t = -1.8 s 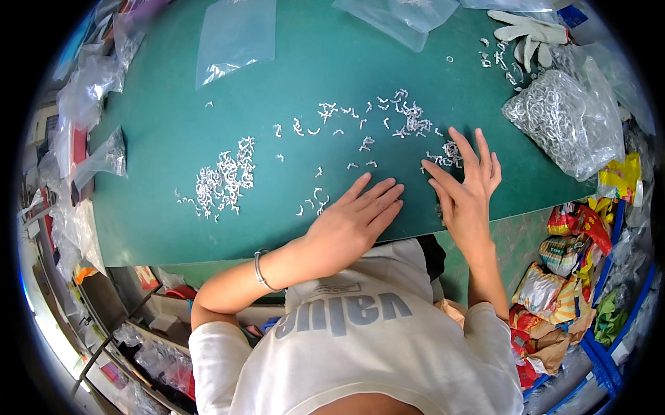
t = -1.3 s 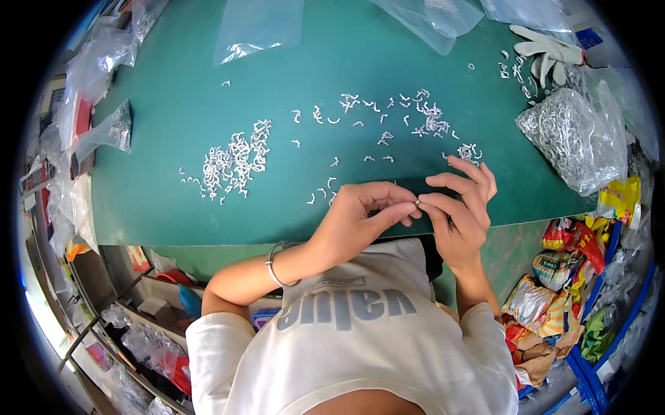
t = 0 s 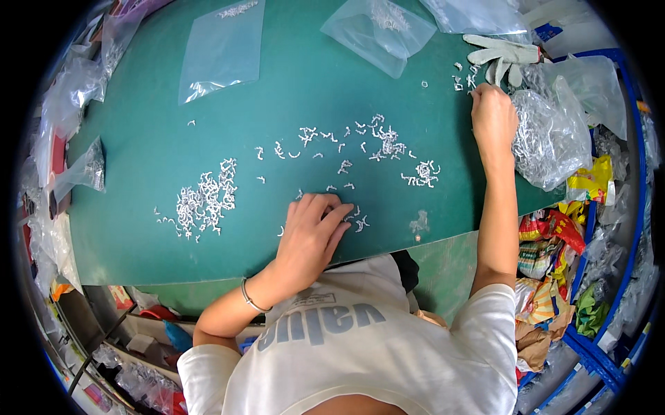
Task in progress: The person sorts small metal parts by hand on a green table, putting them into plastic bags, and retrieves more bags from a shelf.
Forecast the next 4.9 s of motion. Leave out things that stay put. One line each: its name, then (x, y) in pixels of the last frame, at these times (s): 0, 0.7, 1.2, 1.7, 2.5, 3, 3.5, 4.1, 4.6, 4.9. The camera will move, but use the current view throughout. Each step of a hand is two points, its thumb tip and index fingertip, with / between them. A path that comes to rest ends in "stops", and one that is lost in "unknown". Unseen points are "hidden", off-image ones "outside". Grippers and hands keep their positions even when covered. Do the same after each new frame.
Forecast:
handful of small metal hooks: (356, 220) (356, 220) (335, 222) (340, 221) (334, 221) (331, 219) (296, 246) (250, 281) (344, 126) (342, 91)
left hand: (344, 227)/(351, 207) (317, 225)/(321, 204) (299, 228)/(299, 204) (319, 233)/(325, 215) (316, 250)/(314, 228) (321, 239)/(358, 248) (318, 230)/(346, 237) (255, 250)/(275, 260) (355, 97)/(366, 88) (342, 62)/(357, 60)
right hand: (478, 92)/(480, 98) (389, 222)/(380, 205) (390, 194)/(387, 190) (473, 135)/(475, 132) (474, 136)/(474, 130) (348, 255)/(332, 214) (340, 295)/(318, 288) (389, 73)/(409, 43) (399, 69)/(403, 39) (402, 71)/(405, 42)

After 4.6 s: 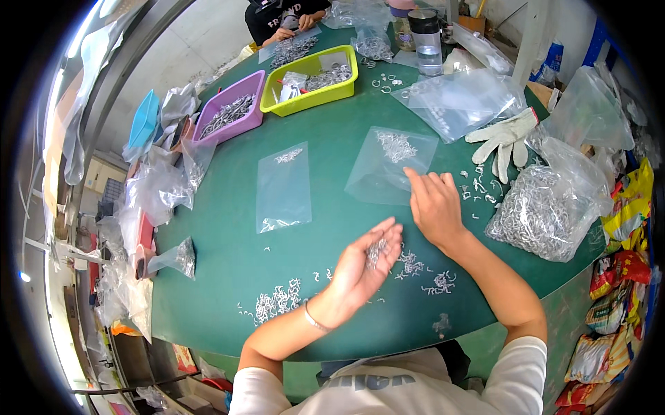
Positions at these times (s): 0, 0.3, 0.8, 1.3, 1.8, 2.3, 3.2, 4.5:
clear plastic bag with small metal parts: (392, 165) (394, 170) (390, 179) (388, 180) (385, 174) stops
handful of small metal hooks: (377, 252) (373, 223) (374, 185) (392, 169) hidden hidden hidden hidden
left hand: (378, 231)/(390, 219) (364, 204)/(380, 195) (365, 177)/(369, 163) (366, 198)/(363, 179) (364, 207)/(359, 185) (381, 268)/(386, 241) (391, 261)/(397, 249) (398, 261)/(400, 253)
right hand: (413, 195)/(408, 169) (413, 198)/(407, 174) (407, 211)/(399, 190) (402, 216)/(395, 199) (405, 205)/(399, 190) (421, 234)/(421, 213) (494, 207)/(493, 202) (472, 209)/(474, 201)

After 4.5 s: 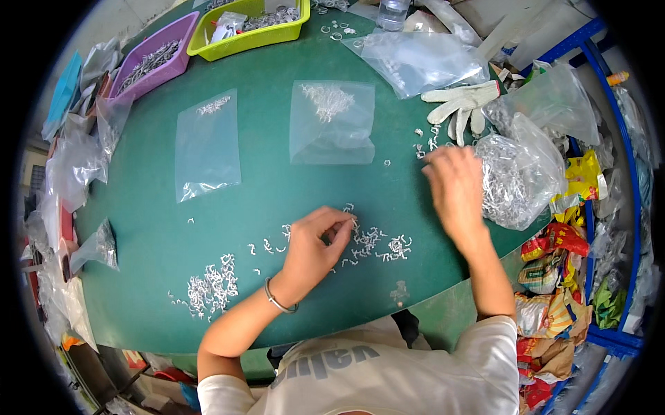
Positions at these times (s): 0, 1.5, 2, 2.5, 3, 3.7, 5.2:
left hand: (347, 226)/(350, 217) (346, 219)/(350, 211) (325, 217)/(324, 212) (340, 221)/(340, 210) (343, 217)/(346, 210) (312, 257)/(323, 232) (300, 294)/(301, 274)
right hand: (430, 171)/(432, 163) (404, 196)/(396, 186) (449, 166)/(445, 159) (363, 205)/(360, 199) (372, 184)/(362, 183) (364, 218)/(350, 211) (335, 326)/(319, 288)

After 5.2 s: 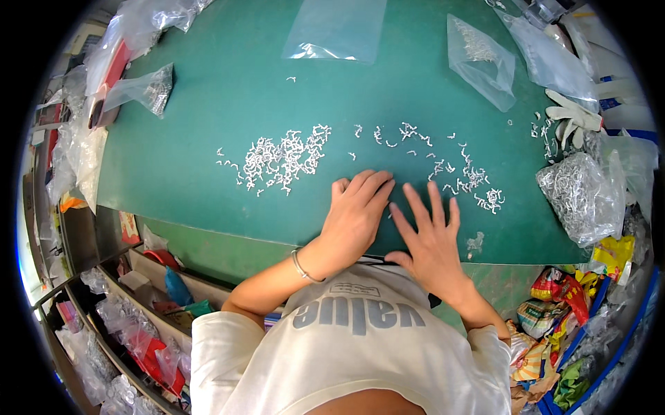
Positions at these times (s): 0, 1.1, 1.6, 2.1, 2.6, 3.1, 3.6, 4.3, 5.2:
left hand: (376, 204)/(390, 182) (376, 209)/(410, 182) (381, 221)/(404, 200) (383, 224)/(404, 202) (383, 220)/(416, 197) (383, 212)/(413, 183) (383, 221)/(421, 193) (398, 224)/(429, 200) (393, 232)/(414, 208)
right hand: (390, 255)/(398, 206) (410, 228)/(422, 184) (416, 237)/(430, 193) (410, 243)/(422, 201) (430, 228)/(447, 190) (413, 221)/(430, 183) (423, 237)/(435, 200) (439, 232)/(449, 200) (463, 234)/(470, 207)

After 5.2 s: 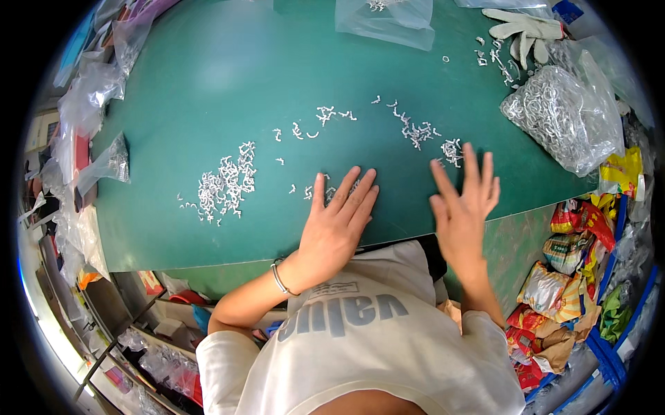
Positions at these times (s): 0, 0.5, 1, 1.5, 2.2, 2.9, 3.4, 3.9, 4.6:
cluster of small metal hooks: (417, 132) (417, 132) (417, 132) (417, 132) (417, 132) (417, 132) (417, 140) (413, 152) (419, 164)
left hand: (357, 218)/(369, 188) (370, 214)/(392, 179) (359, 220)/(376, 188) (358, 217)/(371, 183) (358, 218)/(370, 188) (384, 216)/(417, 185) (369, 207)/(403, 172) (364, 180)/(389, 138) (382, 119)/(396, 100)
right hand: (435, 198)/(433, 167) (411, 216)/(416, 176) (423, 210)/(426, 173) (404, 229)/(409, 185) (421, 209)/(433, 161) (456, 201)/(457, 169) (426, 170)/(428, 128) (422, 164)/(415, 130) (463, 116)/(466, 113)

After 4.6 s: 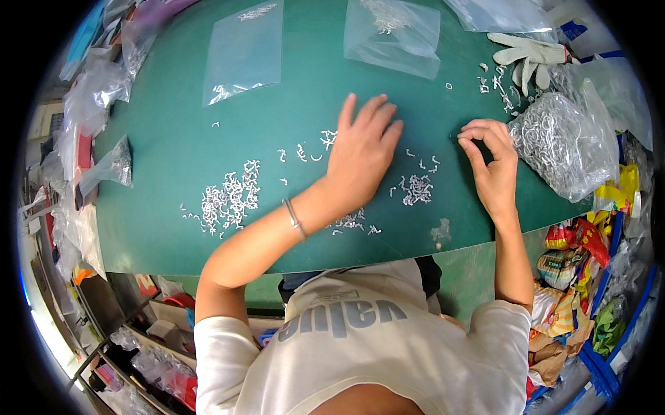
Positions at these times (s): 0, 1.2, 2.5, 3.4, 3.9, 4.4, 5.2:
cluster of small metal hooks: (417, 189) (412, 189) (416, 190) (418, 187) (402, 200) (402, 200) (395, 191)
left hand: (383, 143)/(398, 125) (391, 241)/(413, 238) (375, 169)/(399, 172) (336, 225)/(349, 203) (334, 245)/(346, 212) (343, 257)/(351, 215) (340, 260)/(337, 212)
right hand: (462, 143)/(465, 140) (431, 211)/(432, 187) (436, 188)/(433, 181) (437, 200)/(444, 157) (421, 238)/(427, 182) (410, 263)/(413, 203) (401, 253)/(398, 199)

